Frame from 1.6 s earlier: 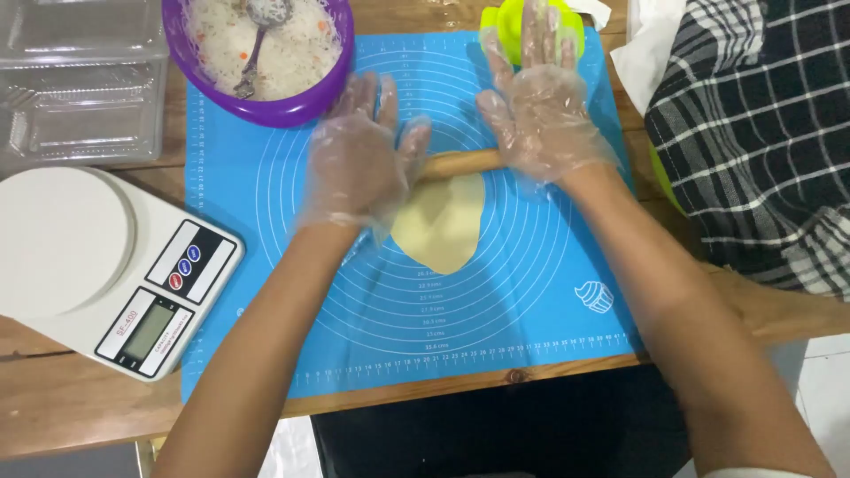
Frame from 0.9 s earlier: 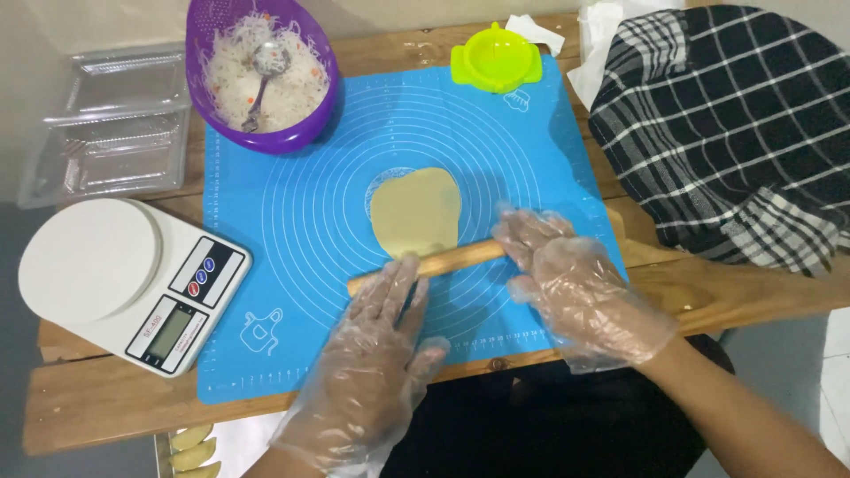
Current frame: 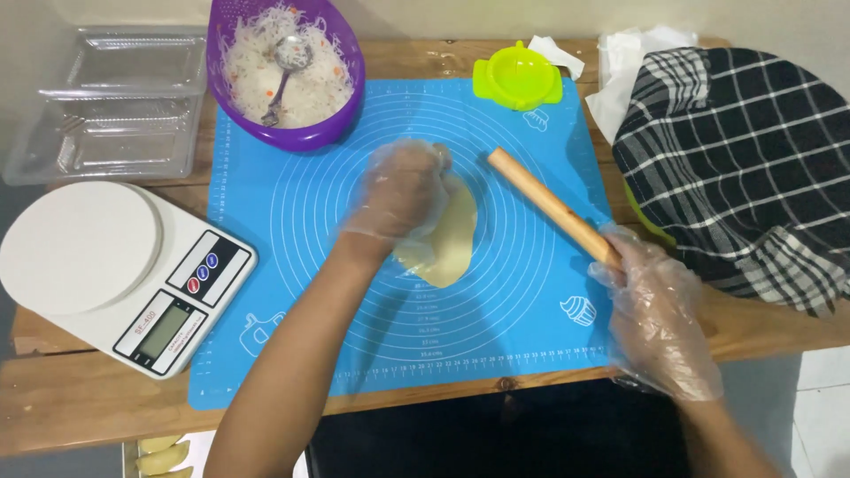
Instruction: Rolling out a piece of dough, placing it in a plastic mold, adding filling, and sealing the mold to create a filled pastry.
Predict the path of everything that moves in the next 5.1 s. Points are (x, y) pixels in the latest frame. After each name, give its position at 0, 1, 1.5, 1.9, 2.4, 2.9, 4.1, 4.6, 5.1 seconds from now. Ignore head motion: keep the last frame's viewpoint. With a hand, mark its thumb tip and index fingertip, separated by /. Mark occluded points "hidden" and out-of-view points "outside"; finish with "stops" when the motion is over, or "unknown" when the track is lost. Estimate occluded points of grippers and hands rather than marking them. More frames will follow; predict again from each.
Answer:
wooden rolling pin: (574, 226) (529, 185) (490, 178) (490, 178) (490, 178) (490, 178) (523, 186) (457, 218) (416, 229)
flat piece of dough: (448, 234) (443, 238) (449, 233) (462, 222) (431, 226) stops
left hand: (444, 168)/(437, 180) (437, 201)/(460, 187) (447, 182)/(470, 173) (421, 191)/(435, 182) (384, 181)/(395, 193) (380, 181)/(386, 202) (430, 247)/(427, 205) (389, 212)/(351, 176) (437, 274)/(420, 212)
right hand: (599, 266)/(600, 236) (505, 240)/(525, 188) (473, 236)/(466, 229) (483, 214)/(484, 196) (448, 210)/(446, 193) (448, 210)/(461, 186) (556, 196)/(559, 174) (505, 241)/(499, 216) (495, 257)/(499, 204)

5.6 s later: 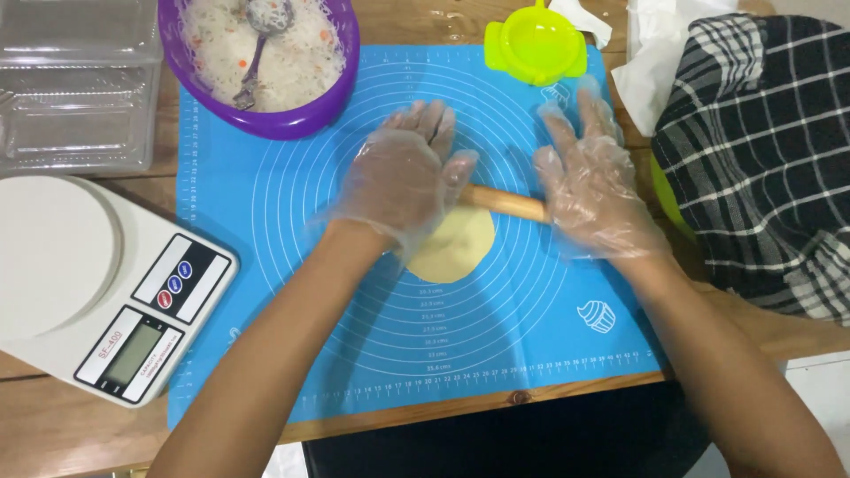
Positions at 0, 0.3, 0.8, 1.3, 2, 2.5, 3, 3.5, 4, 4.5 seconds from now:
wooden rolling pin: (491, 199) (500, 191) (509, 295) (503, 209) (486, 248) (469, 203) (478, 205) (474, 250) (475, 245) (481, 282)
left hand: (473, 166)/(452, 118) (478, 134)/(456, 84) (452, 218)/(442, 149) (472, 131)/(450, 83) (429, 213)/(414, 149) (430, 156)/(396, 110) (433, 127)/(400, 81) (418, 185)/(407, 178) (446, 172)/(425, 112) (434, 177)/(412, 129)
right hand: (545, 154)/(548, 112) (557, 131)/(553, 100) (519, 230)/(531, 165) (549, 137)/(562, 106) (510, 219)/(516, 191) (514, 151)/(528, 85) (515, 115)/(519, 58) (499, 180)/(511, 159) (505, 164)/(498, 124) (504, 199)/(505, 133)

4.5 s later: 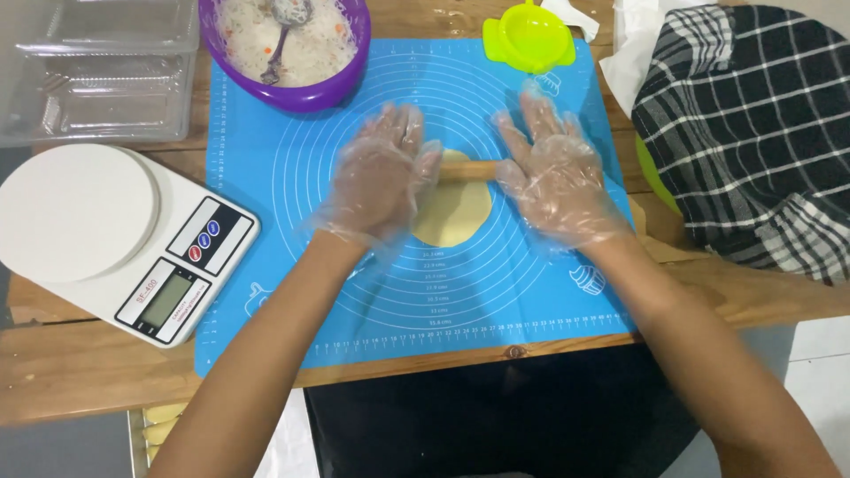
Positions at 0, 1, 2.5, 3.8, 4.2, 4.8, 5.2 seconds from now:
wooden rolling pin: (467, 170) (465, 168) (479, 222) (482, 255) (472, 211) (463, 240) (443, 253)
left hand: (436, 147)/(416, 108) (437, 152)/(414, 112) (451, 273)/(419, 208) (398, 274)/(434, 241) (407, 176)/(423, 168) (431, 164)/(417, 116) (406, 190)/(400, 143)
right hand: (497, 163)/(499, 111) (507, 154)/(496, 116) (540, 257)/(524, 205) (537, 263)/(522, 231) (524, 240)/(502, 207) (495, 285)/(495, 233) (481, 315)/(470, 267)

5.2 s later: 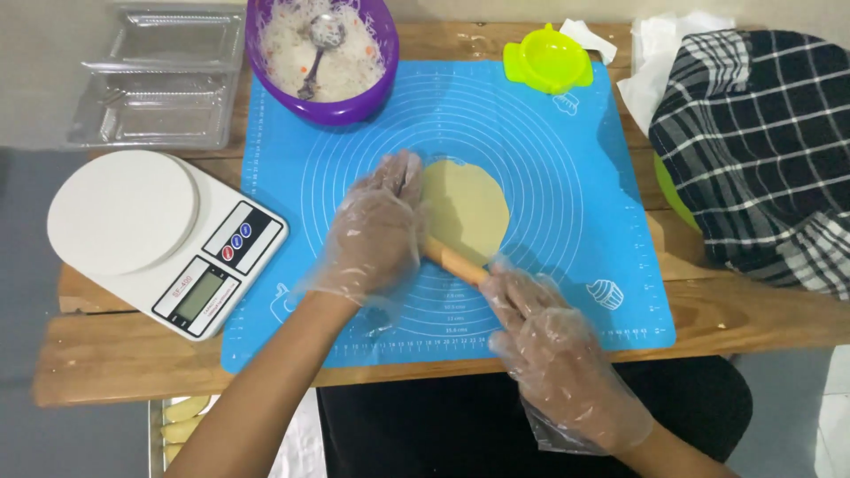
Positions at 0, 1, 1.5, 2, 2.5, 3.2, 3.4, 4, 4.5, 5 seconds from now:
wooden rolling pin: (458, 264) (488, 247) (488, 235) (499, 184) (495, 222) (494, 216) (493, 212) (489, 162) (491, 178) (476, 165)
left hand: (425, 203)/(420, 159) (415, 270)/(409, 217) (447, 247)/(429, 186) (478, 138)/(452, 108) (460, 240)/(440, 180) (470, 245)/(445, 185) (470, 233)/(443, 177) (464, 119)/(434, 85) (472, 184)/(445, 122) (444, 178)/(434, 116)
right hand: (494, 325)/(484, 277) (548, 280)/(533, 242) (549, 269)/(528, 232) (540, 156)/(530, 130) (543, 247)/(528, 186) (543, 211)/(529, 163) (540, 201)/(529, 150) (520, 110)/(519, 53) (510, 157)/(516, 99) (512, 150)/(515, 106)

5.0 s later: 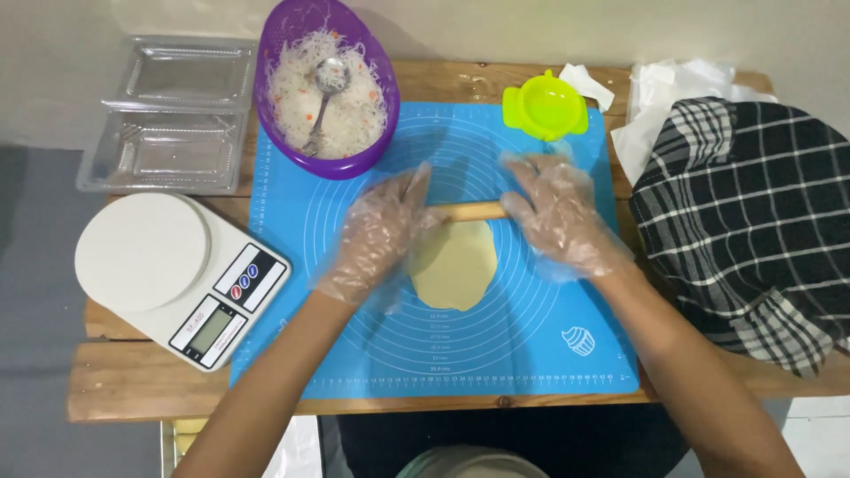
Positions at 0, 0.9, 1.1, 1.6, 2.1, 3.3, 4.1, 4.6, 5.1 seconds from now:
wooden rolling pin: (467, 211) (453, 258) (440, 246) (406, 220) (420, 221) (413, 226) (466, 261) (515, 291) (530, 333)
left hand: (438, 220)/(431, 162) (451, 325)/(419, 270) (450, 314)/(403, 263) (396, 271)/(358, 234) (434, 292)/(394, 245) (414, 273)/(371, 232) (467, 324)/(426, 269) (515, 396)/(495, 334) (444, 278)/(436, 247)
right hand: (502, 201)/(507, 157) (487, 253)/(468, 212) (460, 222)/(449, 166) (407, 144)/(432, 85) (431, 141)/(450, 86) (430, 107)/(446, 85) (461, 181)/(457, 153) (531, 221)/(536, 183) (574, 326)/(551, 303)

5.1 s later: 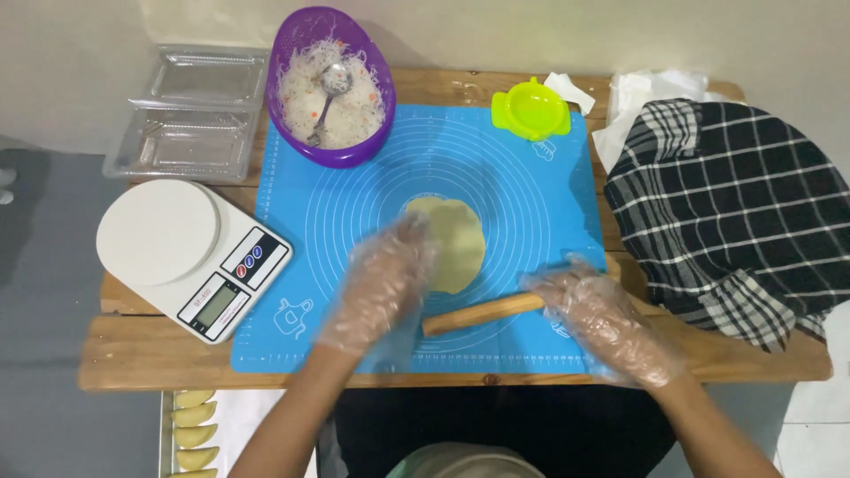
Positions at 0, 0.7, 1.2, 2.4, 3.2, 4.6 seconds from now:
wooden rolling pin: (511, 305) (585, 238) hidden (595, 257) stops
flat piece of dough: (448, 244) (447, 242) (447, 246) (476, 304) (440, 268) (430, 237)
lime green plastic pastry mold: (531, 110) (531, 110) (525, 103) (448, 206) (430, 234) (430, 234)
left hand: (434, 259)/(428, 232) (418, 191)/(417, 197) (426, 209)/(419, 201) (507, 334)/(512, 338) (471, 302)/(479, 282) (405, 206)/(408, 191)
right hand: (559, 312)/(537, 291) (596, 287)/(608, 253) (519, 152)/(514, 129) (459, 243)/(453, 248) (501, 313)/(487, 258) (440, 212)/(437, 199)

